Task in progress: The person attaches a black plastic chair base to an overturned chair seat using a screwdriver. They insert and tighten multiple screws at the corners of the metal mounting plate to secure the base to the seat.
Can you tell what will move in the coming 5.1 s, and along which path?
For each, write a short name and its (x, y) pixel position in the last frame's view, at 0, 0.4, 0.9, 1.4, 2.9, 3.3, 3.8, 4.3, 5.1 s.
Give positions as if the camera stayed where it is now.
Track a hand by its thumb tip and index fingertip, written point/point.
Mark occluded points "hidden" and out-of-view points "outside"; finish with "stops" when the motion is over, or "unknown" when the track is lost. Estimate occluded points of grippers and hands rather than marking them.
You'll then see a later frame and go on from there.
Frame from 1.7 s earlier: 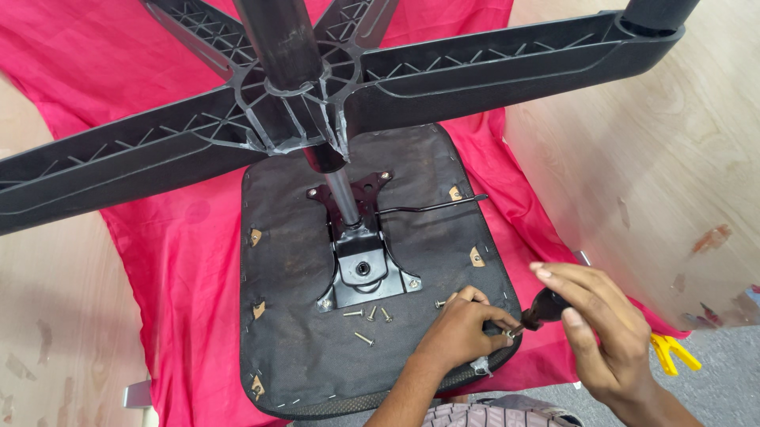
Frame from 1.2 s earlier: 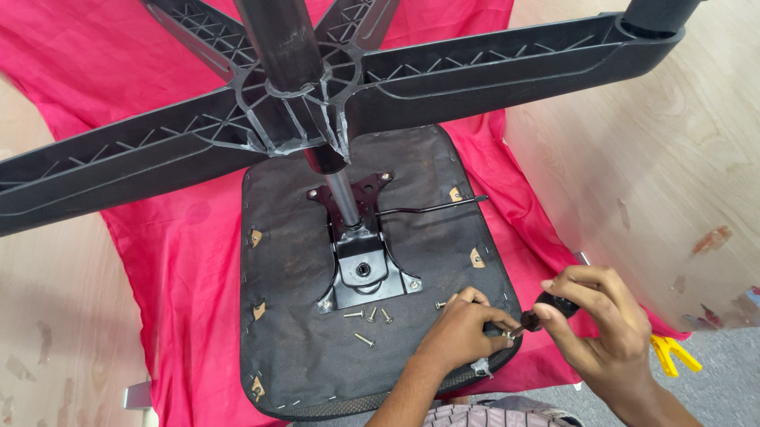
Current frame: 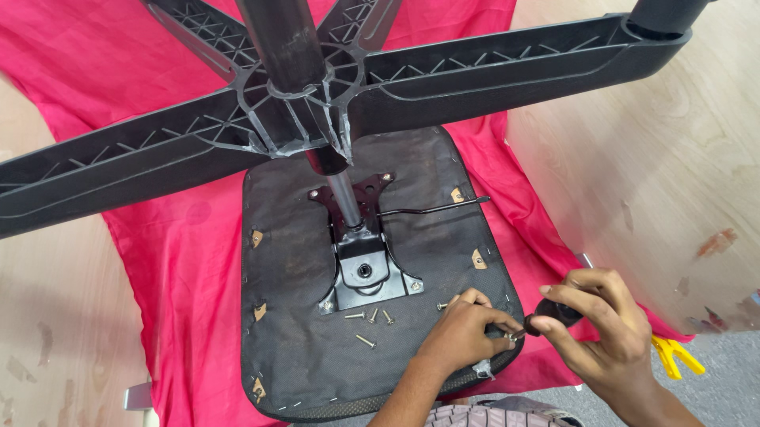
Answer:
right hand: (531, 311)/(547, 277) (546, 310)/(548, 282) (568, 313)/(555, 287) (539, 308)/(550, 276) (553, 312)/(560, 288) (542, 310)/(546, 280) (566, 314)/(552, 281) (555, 301)/(558, 277) (543, 313)/(546, 279)

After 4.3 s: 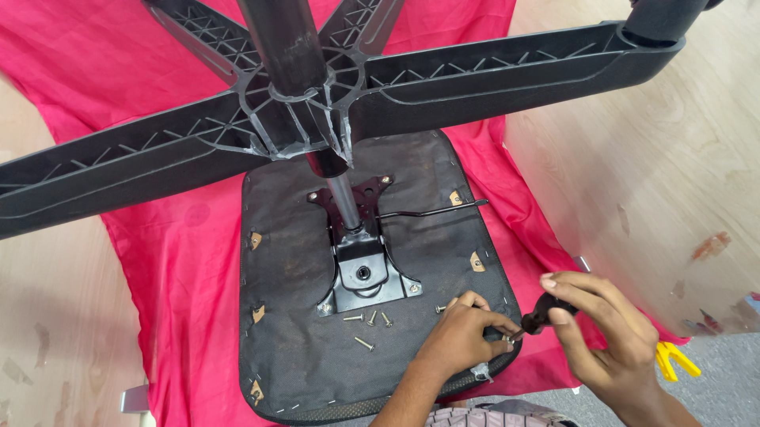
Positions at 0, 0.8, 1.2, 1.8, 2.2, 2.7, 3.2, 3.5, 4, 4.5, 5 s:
right hand: (553, 304)/(556, 280) (541, 316)/(544, 282) (541, 314)/(543, 284) (548, 308)/(547, 282) (536, 311)/(541, 280) (560, 318)/(547, 289) (547, 315)/(551, 290) (556, 318)/(552, 293) (536, 316)/(541, 280) (564, 325)/(554, 295) (540, 318)/(551, 287)

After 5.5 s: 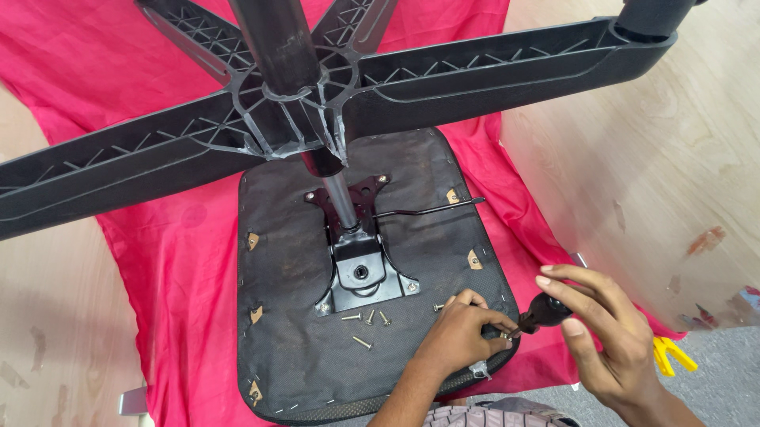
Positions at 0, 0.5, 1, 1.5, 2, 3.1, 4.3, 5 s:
right hand: (566, 319)/(551, 288) (554, 308)/(554, 280) (533, 314)/(542, 277) (569, 316)/(556, 282) (534, 306)/(553, 272) (537, 309)/(550, 281) (548, 316)/(547, 285) (550, 310)/(548, 281)

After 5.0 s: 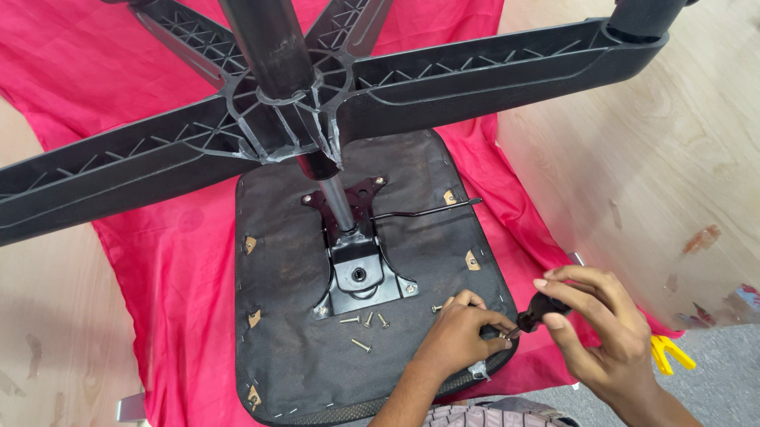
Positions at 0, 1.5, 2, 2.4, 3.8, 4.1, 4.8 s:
right hand: (548, 311)/(546, 282) (533, 312)/(537, 275) (554, 306)/(540, 278) (555, 303)/(543, 279) (533, 300)/(539, 273) (548, 306)/(539, 280) (553, 288)/(558, 271)

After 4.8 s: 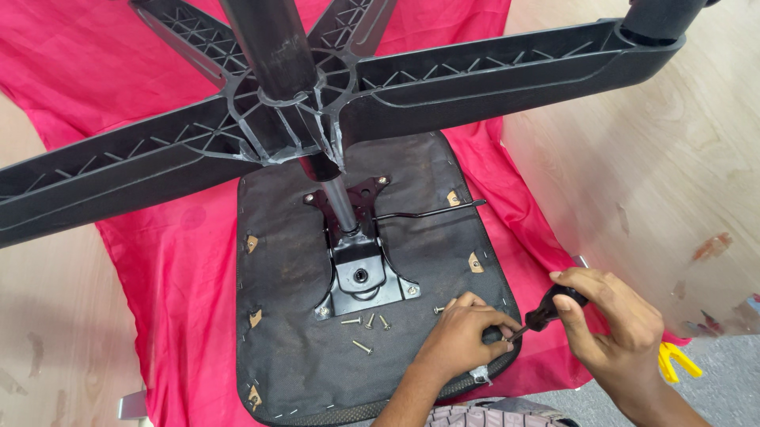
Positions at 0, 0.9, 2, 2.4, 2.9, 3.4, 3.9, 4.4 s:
black-handled screwdriver: (541, 314) (532, 315) (482, 312) (500, 297) (514, 287) (520, 284) stops
silver screw: (441, 310) hidden hidden (434, 281) (455, 262) (478, 257) stops
left hand: (508, 352)/(518, 329) (504, 341)/(511, 321) (425, 298)/(419, 292) (431, 303)/(428, 283) (429, 309)/(436, 282) (431, 310)/(438, 290) stops
right hand: (558, 293)/(564, 276) (540, 304)/(543, 280) (425, 284)/(430, 290) (446, 286)/(437, 275) (459, 273)/(460, 259) (475, 261)/(481, 258) stops

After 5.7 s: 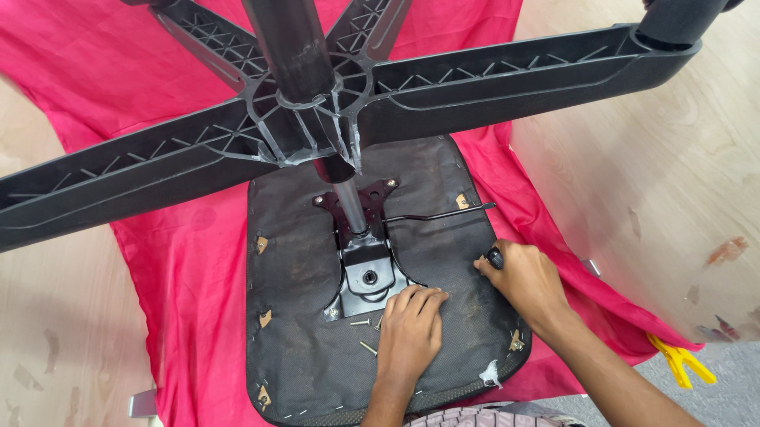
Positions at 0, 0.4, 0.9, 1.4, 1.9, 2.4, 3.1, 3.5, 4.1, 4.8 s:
black-handled screwdriver: (520, 279) (518, 278) (516, 243) (528, 228) (527, 231) (518, 231) (508, 228) stops
left hand: (436, 310)/(442, 296) (436, 310)/(442, 295) (473, 284)/(467, 260) (502, 269)/(495, 255) (501, 267)/(494, 254) (496, 264)/(492, 254) (496, 264)/(492, 256) (491, 264)/(492, 254) (502, 265)/(490, 258) (480, 271)/(479, 250)
right hand: (477, 263)/(499, 258) (468, 267)/(489, 249) (485, 230)/(503, 232) (517, 197)/(529, 184) (523, 205)/(539, 198) (526, 212)/(532, 179) (517, 213)/(519, 195) (519, 211)/(523, 193) (525, 211)/(517, 191) (520, 209)/(513, 187)

